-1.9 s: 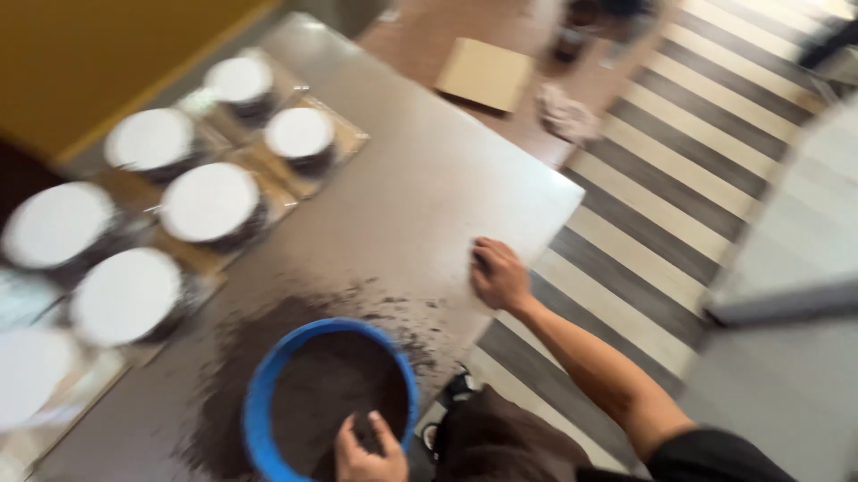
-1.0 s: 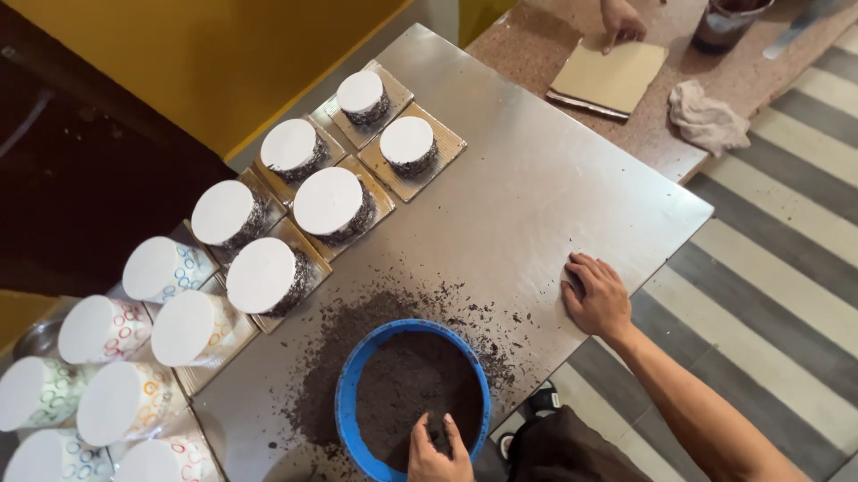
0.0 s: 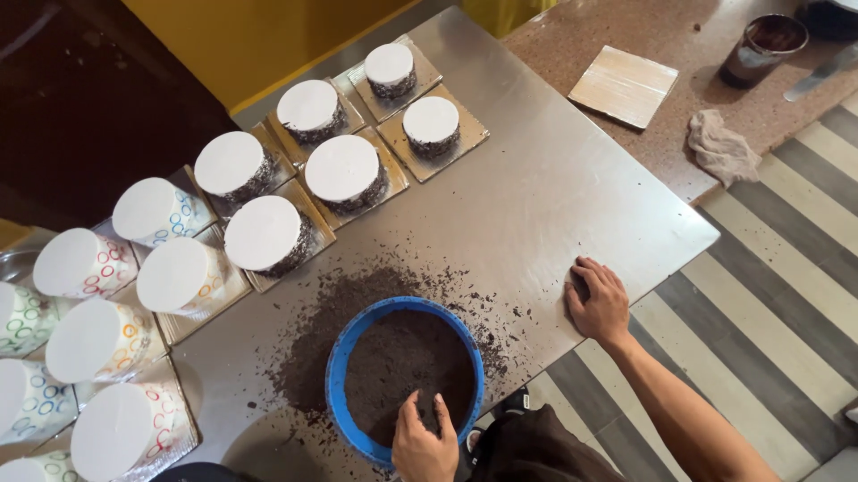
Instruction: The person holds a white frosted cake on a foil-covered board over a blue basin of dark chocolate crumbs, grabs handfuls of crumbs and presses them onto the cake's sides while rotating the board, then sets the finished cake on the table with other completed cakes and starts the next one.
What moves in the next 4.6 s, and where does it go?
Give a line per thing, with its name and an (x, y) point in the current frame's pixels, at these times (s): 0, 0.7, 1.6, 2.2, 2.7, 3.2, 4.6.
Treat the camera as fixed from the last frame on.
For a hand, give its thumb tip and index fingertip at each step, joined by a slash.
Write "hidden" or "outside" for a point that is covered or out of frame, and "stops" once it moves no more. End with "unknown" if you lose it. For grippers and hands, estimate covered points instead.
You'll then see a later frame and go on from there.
right hand: (568, 284)/(575, 267) (565, 281)/(571, 264) (564, 281)/(571, 263) (563, 281)/(569, 263) (564, 280)/(569, 263) (562, 279)/(568, 261) (484, 308)/(482, 272)

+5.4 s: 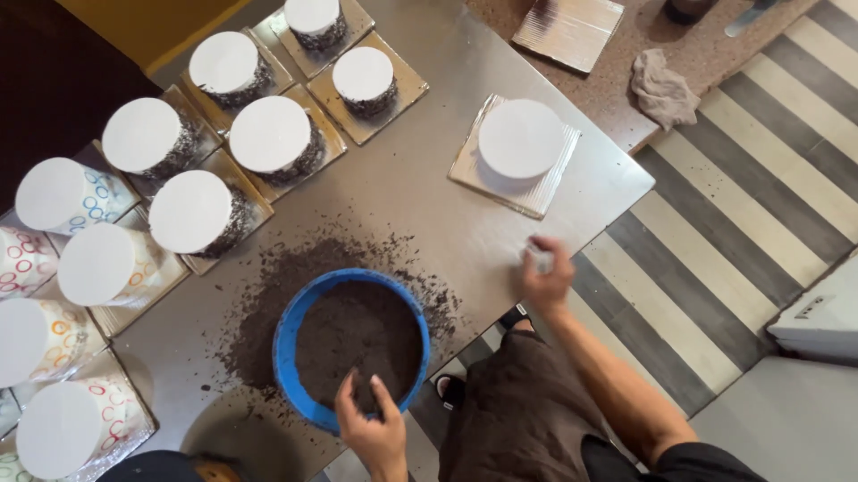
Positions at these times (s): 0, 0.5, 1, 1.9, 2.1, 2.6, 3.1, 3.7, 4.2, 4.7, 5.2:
white frosted cake on foil board: (517, 145) (508, 167) (515, 204) (504, 221) (426, 297) (505, 242) (438, 260) (409, 259) (401, 250) (407, 254) (403, 299)
left hand: (376, 376)/(358, 371) (506, 248)/(485, 238) (488, 261)/(471, 250) (432, 316)/(378, 298) (449, 326)/(408, 287) (400, 315)/(392, 324) (350, 344)/(358, 314) (373, 364)/(350, 346) (367, 361)/(342, 334) (365, 361)/(346, 330) (331, 356)/(355, 326)
right hand: (528, 250)/(537, 239) (564, 154)/(562, 130) (569, 179)/(558, 204) (544, 240)/(519, 238) (525, 358)/(484, 326) (543, 223)/(522, 220) (474, 238)/(455, 236) (437, 234)/(418, 227) (433, 215)/(408, 216) (440, 218)/(415, 218) (463, 252)/(423, 272)

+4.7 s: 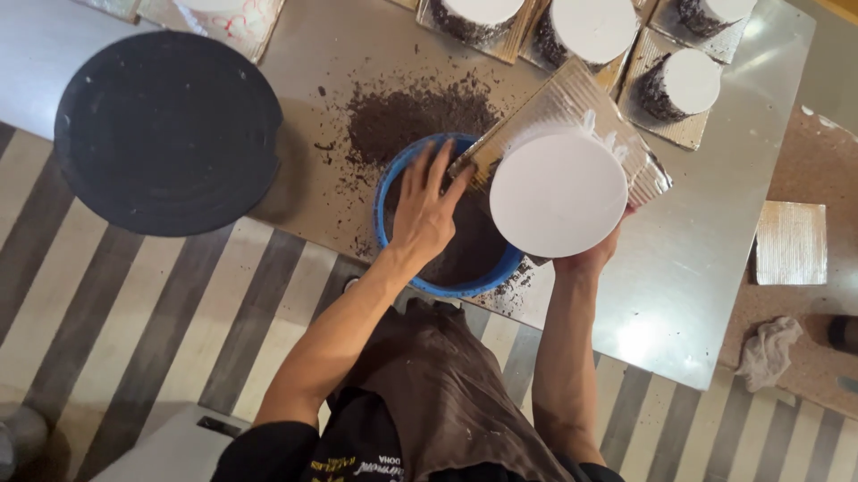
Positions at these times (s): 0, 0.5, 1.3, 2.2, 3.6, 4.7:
white frosted cake on foil board: (559, 185) (515, 203) (596, 247) (555, 211) (510, 207) (601, 236)
left hand: (441, 195)/(470, 163) (429, 158)/(463, 166) (459, 239)/(455, 205) (497, 192)/(506, 154) (422, 158)/(469, 159) (473, 204)/(472, 212)
right hand: (619, 204)/(603, 176) (602, 246)/(558, 213) (677, 262)/(646, 233) (622, 238)/(593, 208) (613, 237)/(569, 220) (639, 256)/(626, 237)

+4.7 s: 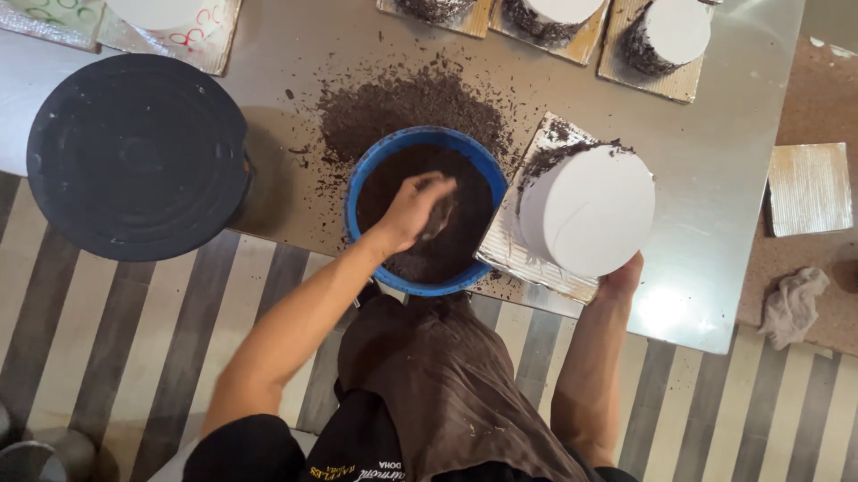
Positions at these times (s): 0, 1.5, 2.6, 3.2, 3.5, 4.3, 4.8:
white frosted cake on foil board: (587, 212) (534, 146) (503, 195) (579, 190) (581, 194) (553, 193) (533, 159)
left hand: (451, 187)/(451, 196) (433, 203)/(432, 162) (406, 137)/(442, 150) (448, 253)/(441, 208) (476, 249)/(478, 199) (456, 82)/(494, 96) (458, 170)/(460, 123)
right hand: (627, 230)/(613, 211) (615, 165)/(601, 142) (576, 155)/(542, 156) (623, 194)/(604, 173) (624, 197)/(606, 174) (595, 199)/(580, 178) (564, 189)/(547, 165)

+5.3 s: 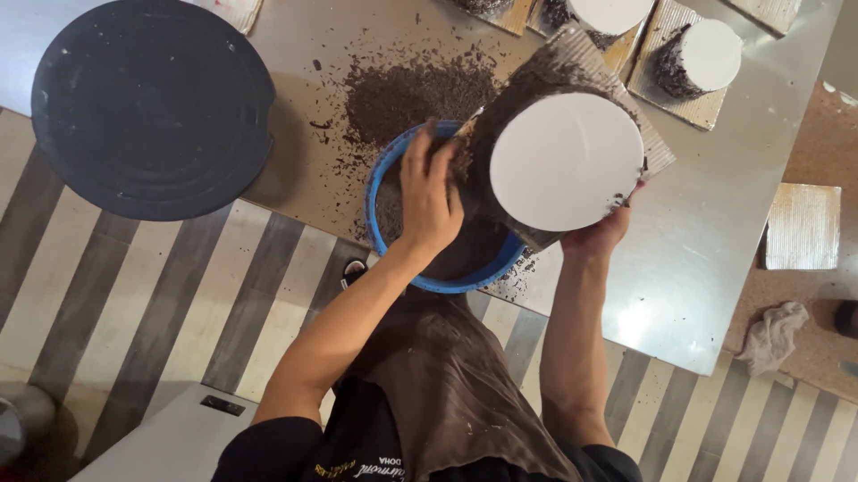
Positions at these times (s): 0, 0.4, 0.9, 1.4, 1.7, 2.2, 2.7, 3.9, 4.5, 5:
white frosted cake on foil board: (564, 157) (556, 152) (531, 180) (566, 203) (609, 202) (565, 202) (558, 184) (552, 167) (465, 162) (446, 155)
left hand: (450, 180)/(456, 149) (443, 190)/(454, 142) (433, 146)/(463, 158) (451, 140)/(459, 153) (452, 232)/(458, 209) (487, 123)/(506, 126) (486, 185)/(468, 130) (438, 178)/(422, 147) (377, 119)/(395, 109) (363, 106)/(384, 100)
right hand: (635, 185)/(610, 155) (641, 171)/(613, 139) (618, 211)/(575, 182) (625, 196)/(606, 184) (655, 217)/(642, 196) (612, 213)/(598, 193) (606, 205)/(593, 181) (622, 189)/(603, 182) (572, 212)/(612, 205) (516, 212)/(526, 191)

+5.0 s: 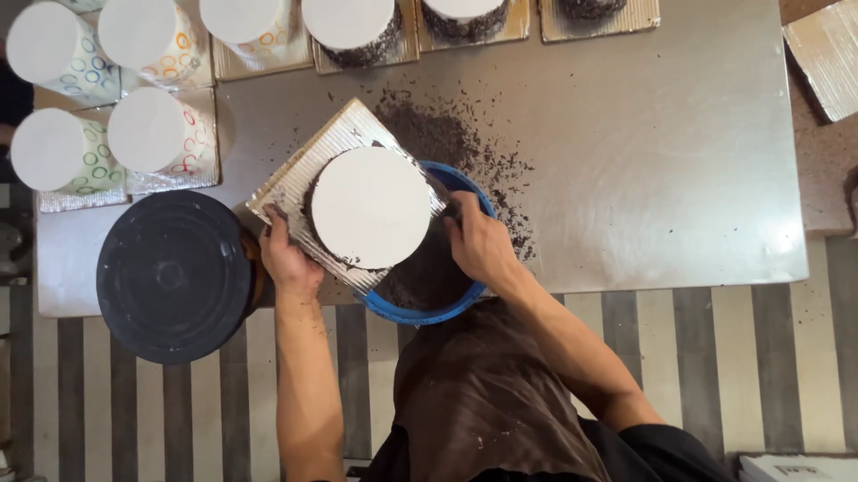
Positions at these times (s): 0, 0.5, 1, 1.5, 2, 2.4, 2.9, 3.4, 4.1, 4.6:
white frosted cake on foil board: (367, 205) (367, 205) (385, 225) (390, 205) (365, 211) (363, 215) (364, 228) (383, 184) (374, 206) (377, 209)
left hand: (271, 207)/(292, 191) (272, 207)/(294, 193) (313, 205)/(341, 202) (302, 233)/(336, 203) (274, 219)/(302, 196) (268, 218)/(299, 195) (276, 213)/(312, 197) (317, 256)/(344, 232) (283, 231)/(301, 206) (288, 230)/(308, 208)
right hand: (450, 222)/(449, 199) (446, 231)/(440, 206) (454, 165)/(436, 171) (473, 193)/(453, 183) (445, 220)/(441, 198) (445, 223)/(443, 199) (452, 204)/(461, 179) (453, 216)/(441, 199) (458, 202)/(462, 180) (456, 214)/(458, 195)

